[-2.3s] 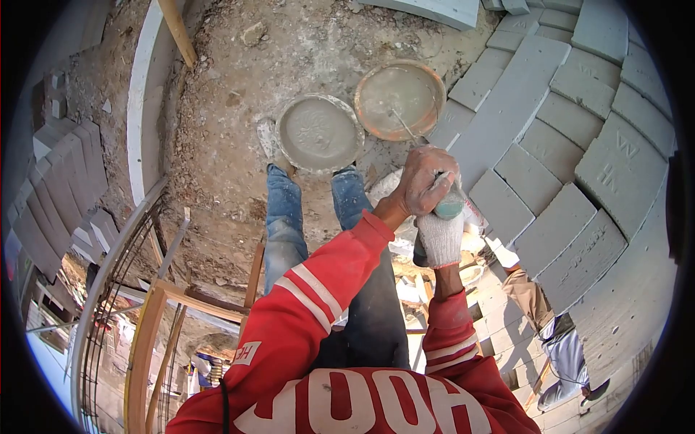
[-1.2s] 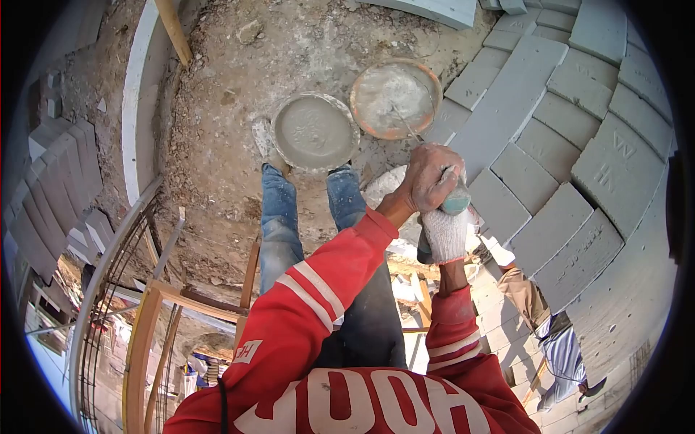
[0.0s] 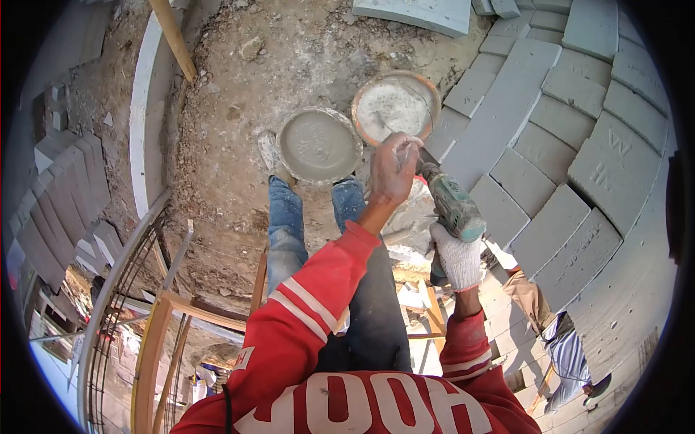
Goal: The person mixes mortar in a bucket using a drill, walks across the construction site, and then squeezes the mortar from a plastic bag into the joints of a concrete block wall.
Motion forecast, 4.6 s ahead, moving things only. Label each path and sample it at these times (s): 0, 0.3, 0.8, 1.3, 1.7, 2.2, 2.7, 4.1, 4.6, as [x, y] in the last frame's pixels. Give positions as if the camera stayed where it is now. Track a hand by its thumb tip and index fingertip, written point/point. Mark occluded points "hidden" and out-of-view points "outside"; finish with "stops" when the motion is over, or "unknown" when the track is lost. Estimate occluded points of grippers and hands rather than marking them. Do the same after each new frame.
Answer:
green drill with mixing paddle: [451, 203] [470, 164] [506, 162] [507, 169] [505, 171] [505, 171] [505, 171] hidden hidden
grey bucket of mortar: [319, 145] [319, 145] [319, 145] [319, 145] [319, 145] [312, 144] [315, 155] [242, 85] [97, 130]
left hand: [416, 149]/[419, 149] [364, 159]/[369, 160] [314, 148]/[310, 145] [291, 132]/[277, 119] [325, 191]/[321, 172] [232, 209]/[229, 200] unknown
right hand: [436, 227]/[441, 215] [465, 189]/[466, 182] [493, 180]/[511, 184] [497, 203]/[511, 210] [324, 164]/[333, 171] [324, 155]/[319, 173] [339, 164]/[338, 199] [207, 41]/[208, 75] [35, 148]/[44, 168]

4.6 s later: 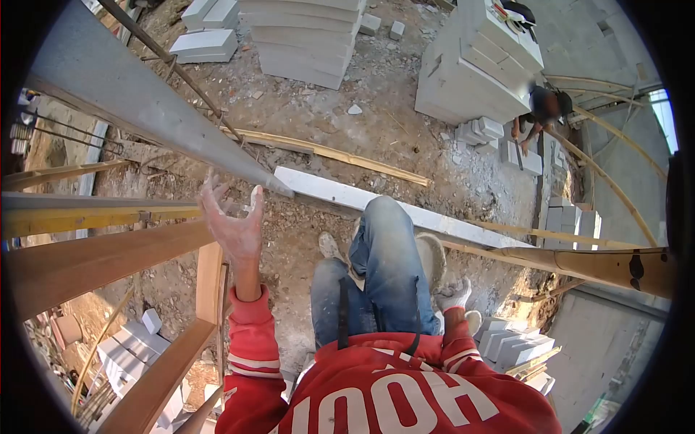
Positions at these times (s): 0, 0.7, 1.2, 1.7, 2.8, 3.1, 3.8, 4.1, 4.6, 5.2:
grey bucket of mortar: [429, 261] [408, 200] [424, 150] [428, 101] [437, 77] [429, 60] [425, 29] [423, 19] [435, 14] [468, 25]
left hand: [257, 193]/[215, 174] [260, 210]/[245, 213] [342, 78]/[336, 79] [401, 17]/[397, 16] outside outside outside outside outside [509, 17]/[508, 19]
right hand: [468, 276]/[459, 287] [443, 200]/[434, 204] [451, 143]/[450, 145] [455, 93]/[452, 94] [457, 61]/[455, 59] [449, 45]/[446, 42] [432, 14]/[429, 10] [436, 8]/[433, 6] [447, 2]/[444, 3] [474, 13]/[474, 10]

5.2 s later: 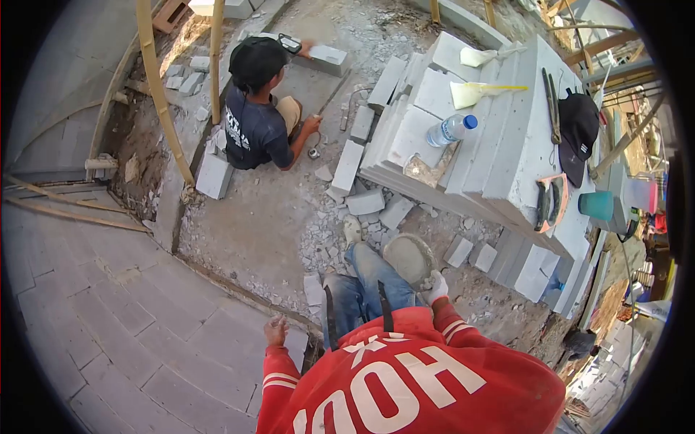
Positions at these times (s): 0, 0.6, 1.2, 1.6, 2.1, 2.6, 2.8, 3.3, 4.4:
grey bucket of mortar: [408, 259] [388, 258] [381, 248] [379, 249] [379, 249] hidden hidden hidden hidden
plastic drink bag with yellow straw: [469, 94] [469, 94] [469, 94] [466, 92] [399, 59] [143, 270] [136, 304] [103, 335] [94, 313]
left hand: [282, 318]/[280, 315] [273, 206]/[274, 202] [466, 80]/[462, 64] [486, 86]/[483, 73] [406, 43]/[414, 45] [127, 278]/[132, 269] [127, 311]/[118, 297] [92, 341]/[93, 334] [77, 350]/[80, 343]
right hand: [434, 270]/[434, 277] [399, 270]/[399, 270] [378, 254]/[378, 256] [389, 269]/[389, 270] [383, 303]/[381, 306] [347, 204]/[348, 208] [197, 224]/[199, 222] [90, 297]/[87, 289] [82, 283]/[85, 281]

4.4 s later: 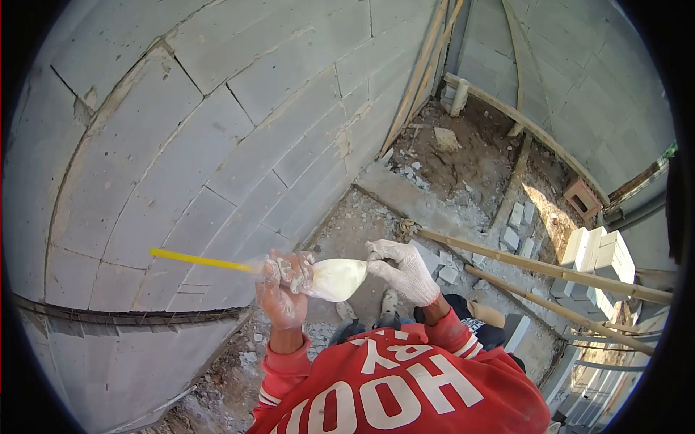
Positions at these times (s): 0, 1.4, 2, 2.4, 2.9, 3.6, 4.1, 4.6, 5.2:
plastic drink bag with yellow straw: [324, 278] [418, 213] [392, 195] [284, 198] [192, 250] [236, 178] [230, 167] [212, 237] [164, 241]
left hand: [264, 263]/[280, 280] [433, 308]/[419, 277] [406, 285]/[382, 258] [274, 299]/[246, 273] [174, 319]/[159, 312] [222, 207]/[203, 211] [226, 171]/[209, 179] [174, 241]/[170, 245] [111, 258]/[123, 257]
right hand: [369, 271]/[369, 265] [437, 176]/[441, 167] [404, 153]/[407, 149] [291, 151]/[298, 149] [179, 219]/[185, 214] [230, 148]/[235, 148] [221, 137]/[225, 138] [198, 219]/[203, 218] [173, 205]/[178, 202]

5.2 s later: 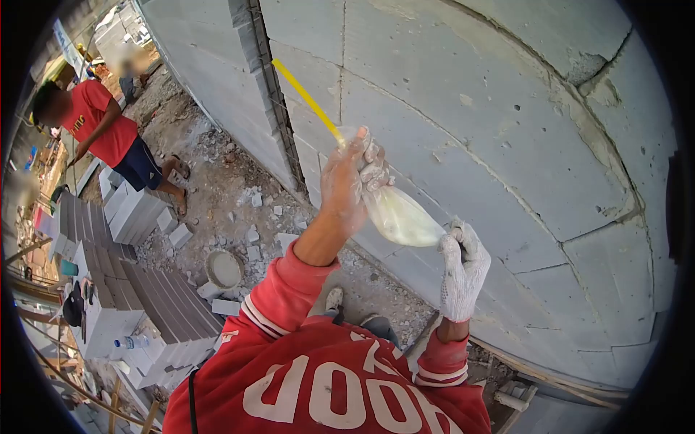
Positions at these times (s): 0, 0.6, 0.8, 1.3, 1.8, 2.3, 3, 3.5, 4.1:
plastic drink bag with yellow straw: [395, 212] [523, 261] [559, 304] [581, 369] [575, 379] [560, 397] [582, 377] [584, 356] [578, 366]
left hand: [361, 129]/[366, 156] [556, 233]/[535, 255] [574, 335]/[567, 328] [569, 400]/[575, 390] [560, 415]/[567, 402] [551, 422]/[557, 412] [571, 405]/[572, 393] [570, 387]/[575, 373] [562, 397]/[568, 381]
right hand: [447, 238]/[450, 243] [529, 262]/[529, 264] [562, 299]/[561, 299] [588, 370]/[583, 371] [581, 380]/[580, 379] [560, 401]/[556, 400] [590, 383]/[586, 383] [589, 366]/[585, 366] [585, 374]/[581, 376]

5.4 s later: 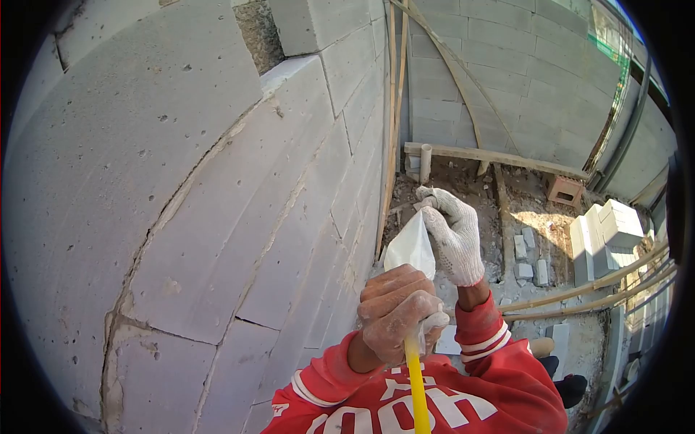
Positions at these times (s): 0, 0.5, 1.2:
plastic drink bag with yellow straw: [409, 254] [378, 282] [388, 277]
left hand: [451, 312]/[432, 310] [338, 248]/[351, 266] [404, 287]/[399, 275]
right hand: [423, 212]/[423, 211] [416, 271]/[419, 268] [386, 306]/[384, 287]

